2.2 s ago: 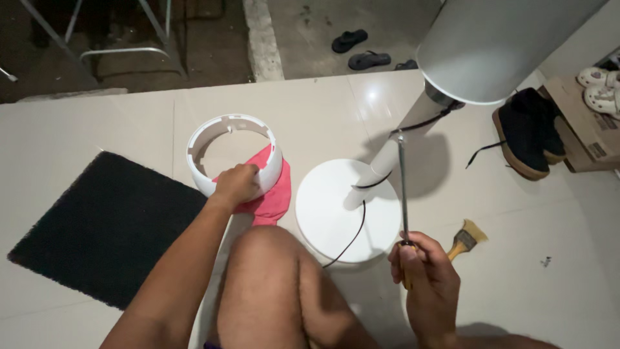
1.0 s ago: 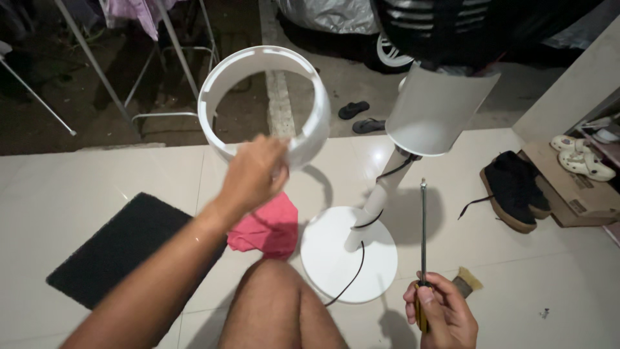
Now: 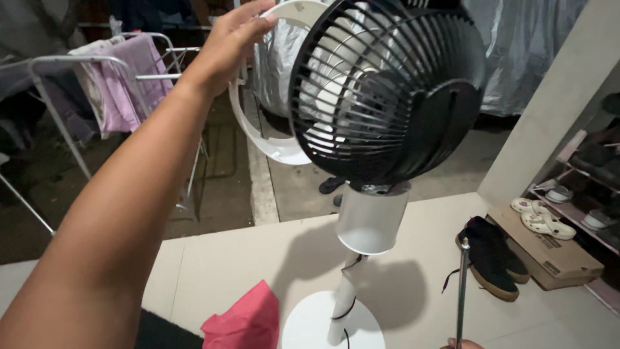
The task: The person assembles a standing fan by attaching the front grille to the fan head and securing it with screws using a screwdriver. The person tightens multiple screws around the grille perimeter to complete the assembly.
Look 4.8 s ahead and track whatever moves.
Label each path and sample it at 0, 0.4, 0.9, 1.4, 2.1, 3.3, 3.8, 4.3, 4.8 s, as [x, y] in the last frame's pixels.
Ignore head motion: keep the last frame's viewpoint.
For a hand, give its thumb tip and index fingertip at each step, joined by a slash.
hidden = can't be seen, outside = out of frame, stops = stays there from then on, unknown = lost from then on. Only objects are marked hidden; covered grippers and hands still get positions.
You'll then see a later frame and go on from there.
white plastic grille ring: [286, 85] [308, 49] [331, 46] [324, 58] [323, 60] [324, 62] [325, 64] stops
yellow and black screwdriver: [460, 320] [470, 292] [482, 256] [475, 263] [472, 264] [480, 259] [528, 145] [535, 78] [536, 56]
small silver screw: [465, 241] [485, 192] [507, 129] [491, 141] [483, 146] [486, 138] [461, 9] [424, 9] [439, 15]
left hand: [268, 24]/[275, 12] outside [329, 0]/[338, 0] outside outside/[340, 0] outside/[349, 4] outside/[362, 13] outside/[365, 12] outside/[362, 5]
right hand: [452, 347]/[447, 329] [467, 324]/[459, 303] [483, 288]/[476, 268] [475, 294]/[469, 274] [473, 294]/[468, 276] [480, 294]/[478, 271] [548, 192]/[557, 160] [581, 103]/[572, 82] [583, 64]/[571, 44]

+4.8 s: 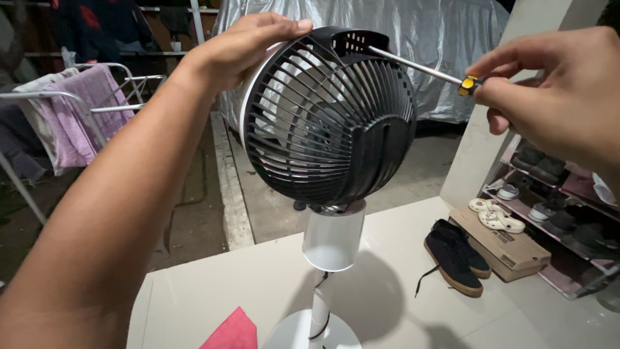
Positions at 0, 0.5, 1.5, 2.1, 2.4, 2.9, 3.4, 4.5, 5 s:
yellow and black screwdriver: [450, 80] [461, 32] [444, 50] [442, 45] [440, 52] [436, 49] [434, 54] [448, 55] [443, 67]
left hand: [305, 29]/[308, 37] [305, 30]/[307, 37] [304, 28]/[304, 43] [307, 31]/[308, 45] [306, 29]/[307, 44] [305, 30]/[309, 45] [305, 30]/[308, 40] [315, 32]/[317, 41] [314, 35]/[320, 48]
right hand: [485, 86]/[475, 70] [472, 32]/[480, 22] [483, 44]/outside [473, 36]/[503, 12] [470, 43]/[484, 1] [465, 57]/[489, 17] [457, 61]/[471, 50] [477, 75]/[494, 61] [491, 103]/[499, 88]

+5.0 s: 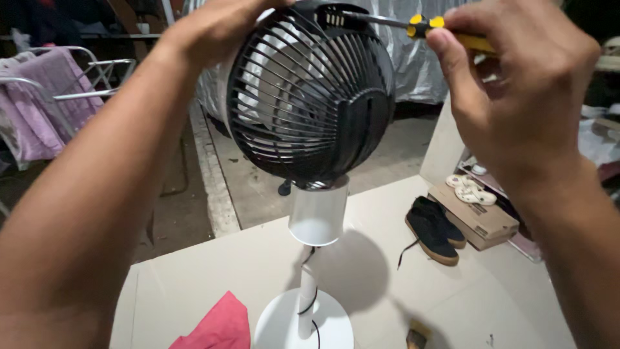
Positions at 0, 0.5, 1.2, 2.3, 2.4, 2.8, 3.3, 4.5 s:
white plastic grille ring: [262, 73] hidden hidden hidden hidden hidden hidden [218, 95]
yellow and black screwdriver: [418, 27] [545, 189] [547, 316] [545, 311] [537, 313] [416, 341] [388, 332] [412, 262]
small silver screw: hidden hidden [501, 322] [492, 309] [479, 300] [371, 245] [303, 241] [332, 154]
left hand: outside/[293, 17] [488, 183]/[488, 128] [476, 296]/[488, 303] [489, 316]/[498, 304] [475, 311]/[481, 300] [358, 256]/[370, 248] [287, 242]/[301, 236] [241, 153]/[197, 121]
right hand: [465, 63]/[473, 47] [548, 222]/[550, 198] [517, 318]/[531, 322] [500, 307]/[525, 315] [497, 310]/[518, 322] outside/[428, 348] outside/[406, 346] [440, 303]/[448, 303]

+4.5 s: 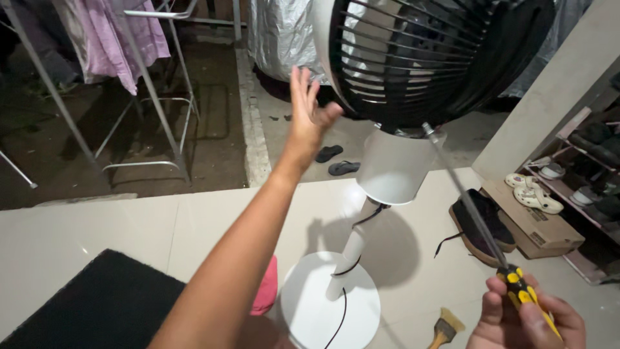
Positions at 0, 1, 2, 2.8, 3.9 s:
white plastic grille ring: [327, 39] [319, 58] [320, 68] [320, 70] [320, 63]
yellow and black screwdriver: [500, 258] [456, 225] [459, 208] [448, 183] [447, 164]
small silver screw: [426, 127] [363, 126] [366, 123] hidden hidden
left hand: [340, 105]/[293, 66] [333, 92]/[304, 43] [339, 107]/[310, 61] stops
right hand: [529, 308]/[539, 310] [488, 255]/[500, 253] [488, 234]/[502, 226] [469, 199]/[484, 190] [469, 181]/[499, 159]

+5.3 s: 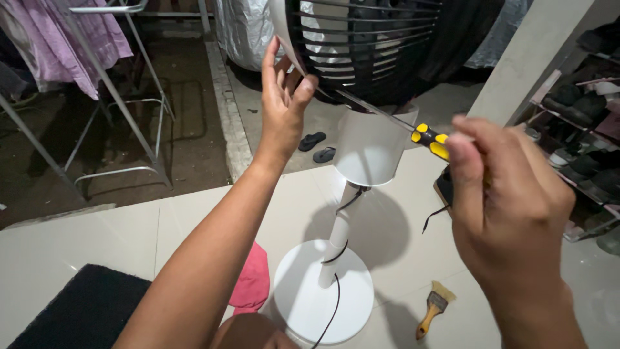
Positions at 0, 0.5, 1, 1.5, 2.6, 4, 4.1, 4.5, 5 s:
yellow and black screwdriver: [421, 135] [422, 128] [416, 132] [417, 131] [587, 254] [512, 295] [514, 291] [506, 286] [455, 290]
small silver screw: hidden hidden hidden hidden hidden [550, 285] [557, 273] [560, 257] [523, 251]
left hand: [311, 82]/[274, 39] [311, 83]/[274, 39] [312, 83]/[275, 40] [310, 82]/[276, 41] [488, 280]/[485, 239] [508, 299]/[518, 305] [512, 295]/[521, 301] [504, 296]/[509, 294] [452, 302]/[458, 293]
right hand: [452, 139]/[460, 126] [442, 142]/[451, 126] [429, 153]/[444, 136] [438, 143]/[447, 137] [613, 292]/outside [553, 284]/[548, 283] [567, 280]/[557, 276] [572, 261]/[558, 257] [538, 251]/[522, 247]

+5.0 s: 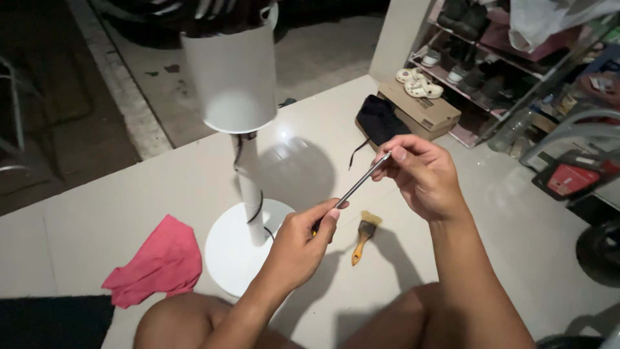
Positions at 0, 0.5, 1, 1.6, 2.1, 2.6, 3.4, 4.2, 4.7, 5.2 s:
yellow and black screwdriver: [339, 204] [328, 210] [330, 209] [326, 156] [330, 147] [376, 141] [351, 110] [331, 72] [324, 49] [313, 23]
black and white standing fan: [232, 82] [232, 82] [232, 82] [232, 82] [232, 82] [231, 80] [201, 66] [213, 80] stops
small silver screw: [389, 153] [379, 153] [378, 148] [356, 85] [354, 38] [378, 1] [288, 17] hidden hidden hidden
left hand: [335, 215]/[344, 206] [323, 220]/[336, 215] [326, 221]/[339, 211] [326, 168]/[334, 162] [326, 159]/[329, 149] [259, 98]/[175, 42] [261, 124]/[225, 88] outside outside outside
right hand: [400, 149]/[388, 149] [388, 150]/[374, 151] [370, 160]/[359, 152] [363, 258]/[342, 213] [314, 216]/[320, 186] [373, 186]/[370, 162] [361, 134]/[359, 112] [342, 99]/[340, 76] [334, 69]/[334, 45] [323, 39]/[339, 17]

